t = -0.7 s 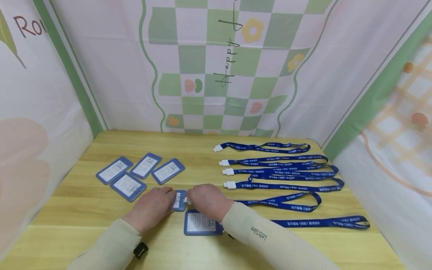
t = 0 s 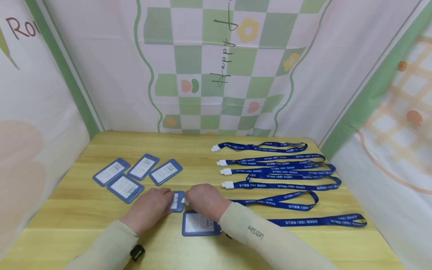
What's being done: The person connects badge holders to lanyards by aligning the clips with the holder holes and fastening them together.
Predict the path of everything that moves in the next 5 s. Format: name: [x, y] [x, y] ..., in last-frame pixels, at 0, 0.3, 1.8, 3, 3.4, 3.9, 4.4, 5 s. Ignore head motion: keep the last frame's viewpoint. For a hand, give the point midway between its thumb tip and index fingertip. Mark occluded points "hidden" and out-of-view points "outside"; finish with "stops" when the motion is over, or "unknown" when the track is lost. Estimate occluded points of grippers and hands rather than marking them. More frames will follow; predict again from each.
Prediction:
blue badge holder: [168, 201] [168, 201] [168, 200] [168, 201] [168, 201] [163, 203] [161, 204] [159, 205]
left hand: [181, 203] [182, 203] [182, 202] [181, 203] [181, 203] [178, 204] [176, 205] [174, 208]
right hand: [199, 204] [199, 204] [199, 203] [196, 204] [199, 204] [202, 206] [206, 206] [209, 207]

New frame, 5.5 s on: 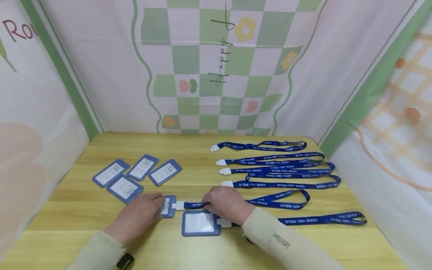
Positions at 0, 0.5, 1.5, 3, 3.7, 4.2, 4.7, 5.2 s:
left hand: [173, 209] [173, 209] [173, 209] [173, 208] [174, 208] [176, 191] [184, 182] [186, 179]
right hand: [212, 207] [216, 204] [233, 183] [231, 188] stops

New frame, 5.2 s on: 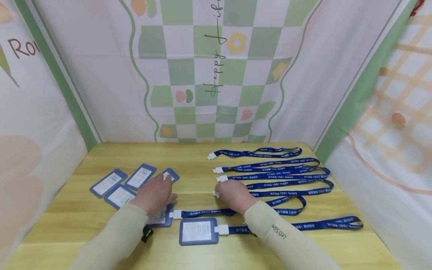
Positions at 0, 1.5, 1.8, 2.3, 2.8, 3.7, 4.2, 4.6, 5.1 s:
blue badge holder: [163, 180] [163, 180] [163, 180] [166, 180] [168, 181] [175, 184] [178, 185] [180, 186] [182, 187]
left hand: [183, 187] [182, 193] [183, 194] [185, 195] [186, 196] [191, 198] [193, 198] stops

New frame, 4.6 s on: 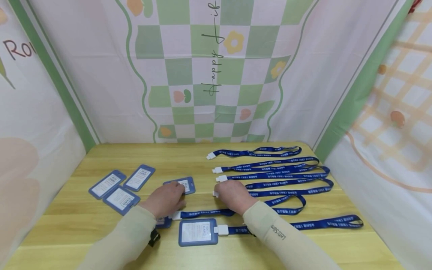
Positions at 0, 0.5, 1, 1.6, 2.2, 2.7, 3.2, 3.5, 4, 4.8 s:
blue badge holder: [179, 187] [181, 187] [182, 187] [181, 187] [183, 191] [185, 192] [187, 194] [188, 194] [190, 195] [191, 195]

